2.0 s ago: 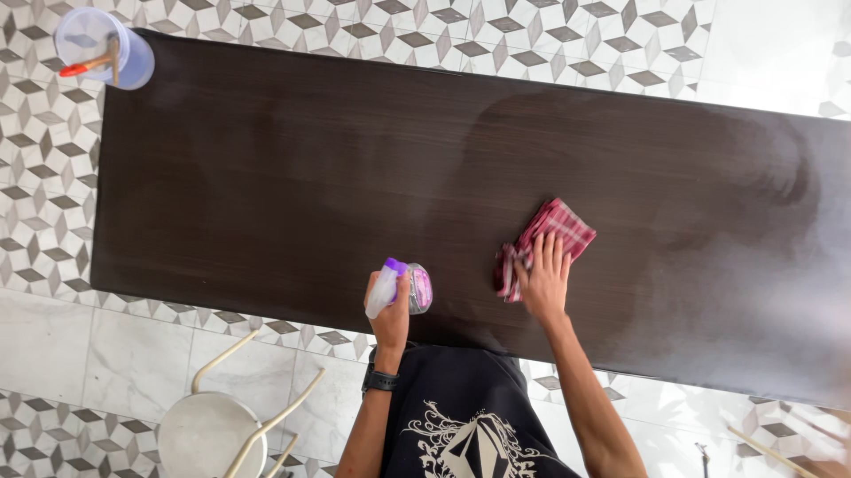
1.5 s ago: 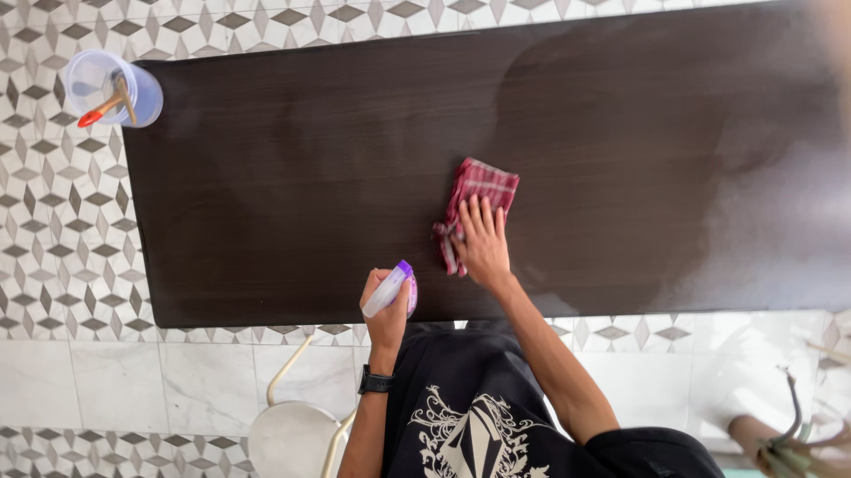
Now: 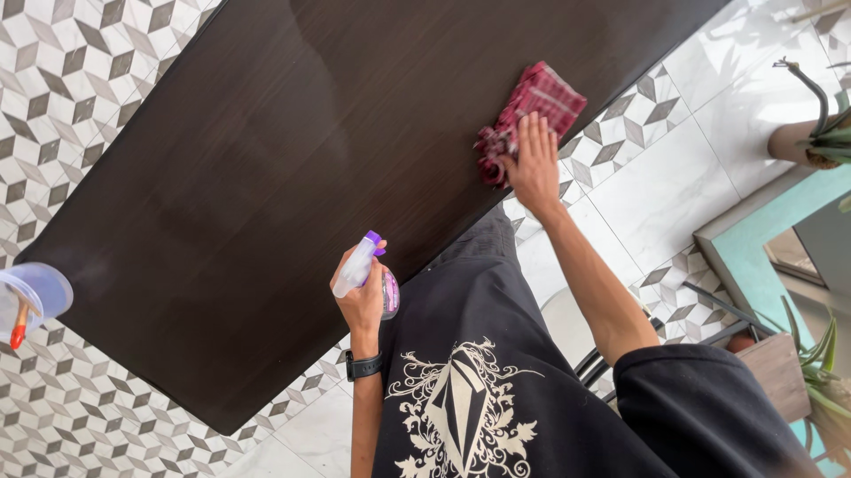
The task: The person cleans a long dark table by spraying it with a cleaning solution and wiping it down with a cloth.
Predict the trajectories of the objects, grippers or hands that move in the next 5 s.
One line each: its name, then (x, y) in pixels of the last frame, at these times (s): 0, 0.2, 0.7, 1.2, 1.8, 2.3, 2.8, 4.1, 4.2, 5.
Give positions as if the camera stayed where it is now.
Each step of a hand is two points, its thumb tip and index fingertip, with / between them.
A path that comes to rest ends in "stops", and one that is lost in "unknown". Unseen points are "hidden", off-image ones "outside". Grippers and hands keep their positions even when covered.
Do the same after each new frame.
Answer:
red plaid cloth: (532, 119) (544, 134) (495, 172) (523, 148) (585, 117) (690, 11) (628, 60) outside outside outside
clear spray bottle with purple nozzle: (370, 276) (370, 279) (376, 280) (389, 280) (482, 223) (512, 193) (508, 192) (633, 123) (629, 129) (668, 106)
left hand: (374, 257)/(372, 242) (373, 257)/(373, 245) (377, 258)/(378, 247) (393, 257)/(393, 247) (493, 209)/(493, 193) (523, 179)/(523, 164) (522, 181)/(522, 164) (643, 107)/(640, 89) (639, 110)/(635, 92) (676, 88)/(672, 70)
right hand: (498, 159)/(524, 120) (510, 164)/(536, 136) (499, 206)/(493, 179) (500, 181)/(516, 150) (562, 153)/(579, 122) (659, 45)/(686, 11) (591, 91)/(628, 55) outside (675, 27)/outside outside

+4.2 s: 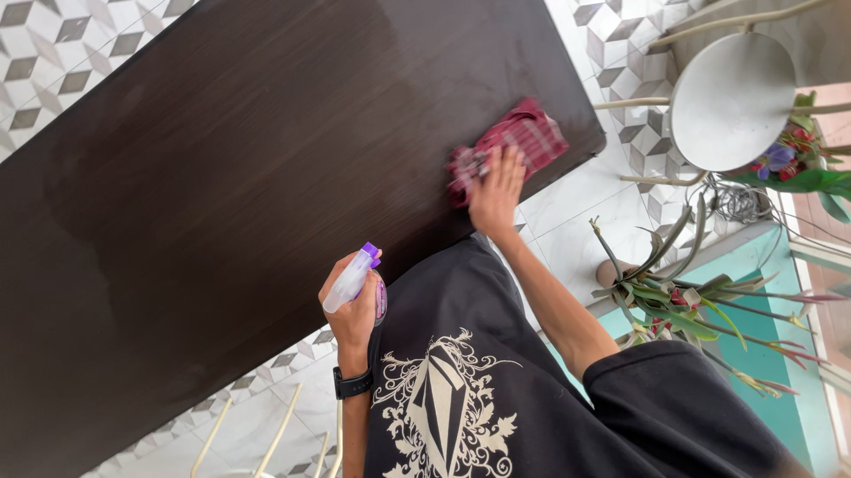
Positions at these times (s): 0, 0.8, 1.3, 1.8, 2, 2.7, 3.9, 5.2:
red plaid cloth: (509, 150) (482, 94) (633, 126) (560, 74) (516, 124) (613, 29) (592, 84) (627, 85)
clear spray bottle with purple nozzle: (359, 284) (395, 270) (468, 214) (486, 208) (490, 195) (495, 190) (489, 175) (485, 151)
left hand: (372, 268)/(369, 251) (406, 254)/(404, 238) (484, 205)/(481, 191) (500, 193)/(495, 178) (507, 185)/(501, 171) (506, 175)/(502, 160) (505, 163)/(499, 149) (498, 117)/(488, 131)
right hand: (474, 178)/(499, 148) (473, 142)/(475, 103) (606, 165)/(628, 130) (520, 127)/(548, 75) (507, 182)/(505, 133) (590, 53)/(633, 2) (563, 126)/(582, 83) (596, 129)/(617, 88)

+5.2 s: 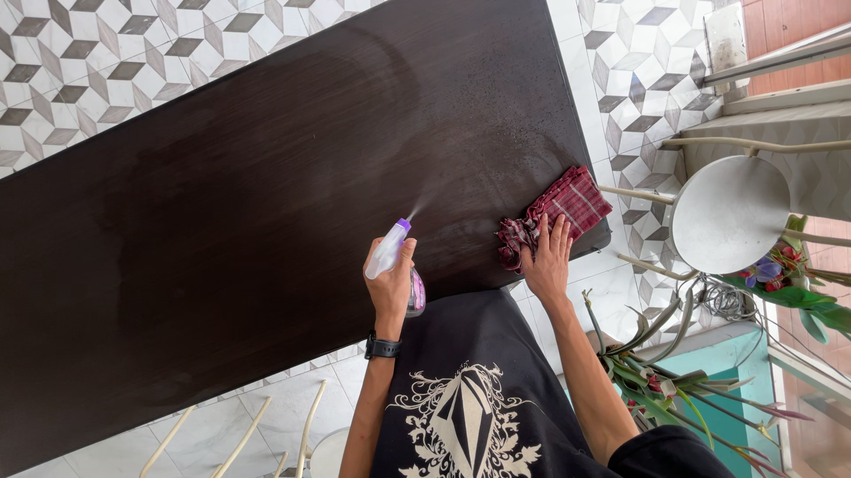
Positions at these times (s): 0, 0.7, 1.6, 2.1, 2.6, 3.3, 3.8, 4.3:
red plaid cloth: (556, 215) (522, 173) (480, 246) (466, 65) (287, 121) (494, 58) (515, 234) (440, 166)
clear spray bottle with purple nozzle: (398, 266) (308, 295) (305, 237) (326, 230) (325, 226) (327, 220) (333, 218) (304, 320)
left hand: (413, 240)/(407, 244) (300, 269)/(303, 263) (316, 228)/(304, 218) (344, 223)/(336, 221) (347, 216)/(334, 216) (347, 213)/(334, 209) (351, 216)/(337, 211) (303, 304)/(299, 301)
right hand: (524, 246)/(547, 215) (499, 171)/(552, 149) (456, 264)/(465, 234) (448, 61)/(478, 24) (293, 160)/(264, 123) (482, 69)/(499, 28) (496, 257)/(503, 225) (412, 194)/(422, 157)

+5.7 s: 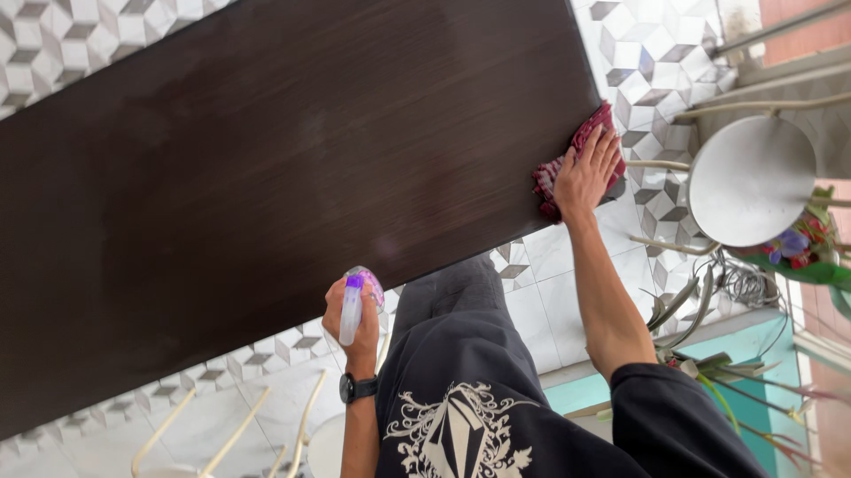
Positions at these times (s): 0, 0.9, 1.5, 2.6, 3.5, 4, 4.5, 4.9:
red plaid cloth: (581, 162) (529, 105) (418, 163) (445, 205) (547, 170) (444, 205) (415, 215) (198, 275)
clear spray bottle with purple nozzle: (358, 299) (418, 284) (413, 290) (385, 302) (343, 361) (271, 394) (225, 451) (177, 441)
left hand: (366, 290)/(353, 280) (424, 271)/(411, 267) (428, 279)/(418, 274) (398, 290)/(392, 288) (339, 346)/(340, 346) (264, 382)/(270, 379) (216, 443)/(225, 438) (167, 432)/(177, 425)
right hand: (569, 149)/(599, 126) (503, 141)/(504, 101) (413, 200)/(401, 164) (441, 237)/(431, 205) (526, 201)/(531, 169) (423, 235)/(438, 195) (408, 208)/(411, 201) (221, 270)/(202, 259)

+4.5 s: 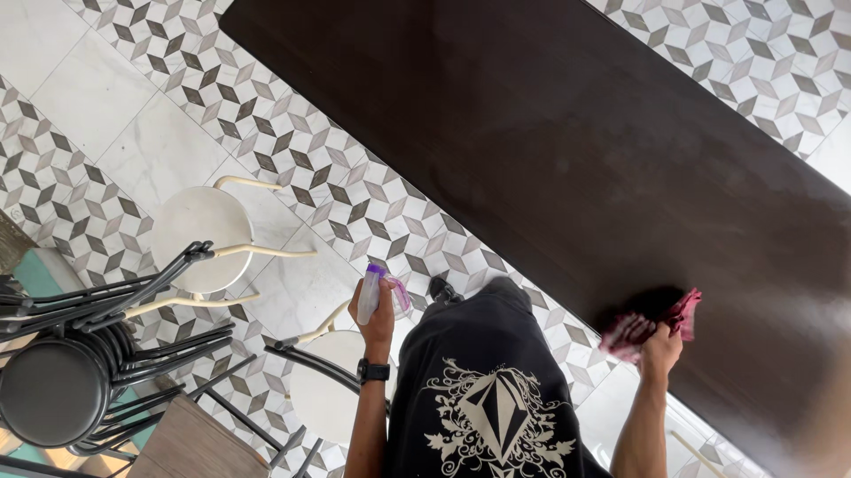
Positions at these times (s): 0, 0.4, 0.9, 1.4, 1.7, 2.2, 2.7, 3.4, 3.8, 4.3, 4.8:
red plaid cloth: (652, 323) (521, 180) (415, 122) (397, 64) (356, 94) (404, 61) (390, 35) (406, 34) (406, 47) (384, 58) (403, 61)
clear spray bottle with purple nozzle: (380, 292) (368, 246) (341, 147) (333, 66) (309, 67) (329, 85) (294, 56) (295, 52) (274, 40) (259, 32) (275, 48)
left hand: (384, 280)/(389, 284) (372, 232)/(380, 236) (353, 128)/(359, 129) (358, 54)/(367, 49) (345, 53)/(352, 48) (353, 82)/(354, 71) (326, 42)/(329, 49) (322, 38)/(325, 38) (298, 24)/(305, 23) (282, 17)/(287, 13) (297, 36)/(298, 34)
right hand: (660, 316)/(658, 311) (545, 200)/(540, 177) (433, 149)/(419, 125) (397, 84)/(407, 62) (375, 95)/(377, 86) (387, 107)/(390, 102) (399, 63)/(392, 59) (395, 56)/(408, 71) (423, 56)/(428, 52) (367, 91)/(387, 47) (407, 80)/(412, 73)

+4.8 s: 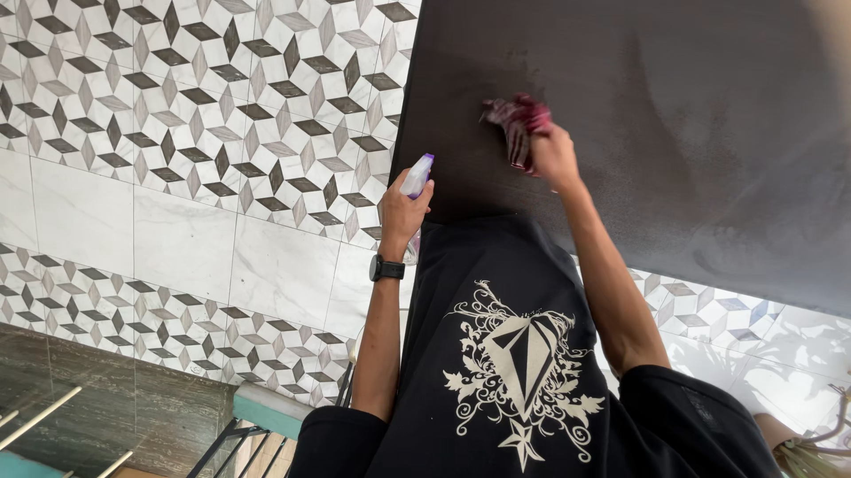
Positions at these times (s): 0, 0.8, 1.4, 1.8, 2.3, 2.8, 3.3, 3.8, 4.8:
red plaid cloth: (519, 127) (625, 186) (657, 208) (629, 158) (558, 78) (491, 190) (573, 140) (540, 209) (590, 221)
clear spray bottle with purple nozzle: (415, 199) (394, 244) (403, 226) (388, 195) (401, 210) (413, 211) (442, 191) (442, 204) (459, 217)
left hand: (433, 178)/(426, 172) (420, 228)/(403, 233) (424, 203)/(417, 200) (394, 179)/(388, 167) (416, 201)/(405, 190) (436, 208)/(424, 193) (449, 180)/(438, 172) (452, 194)/(440, 190) (463, 210)/(455, 203)
right hand: (535, 146)/(531, 133) (637, 210)/(629, 188) (663, 231)/(661, 206) (628, 168)/(630, 153) (513, 104)/(553, 71) (484, 223)/(484, 181) (536, 168)/(564, 132) (522, 241)/(528, 202) (561, 242)/(580, 210)

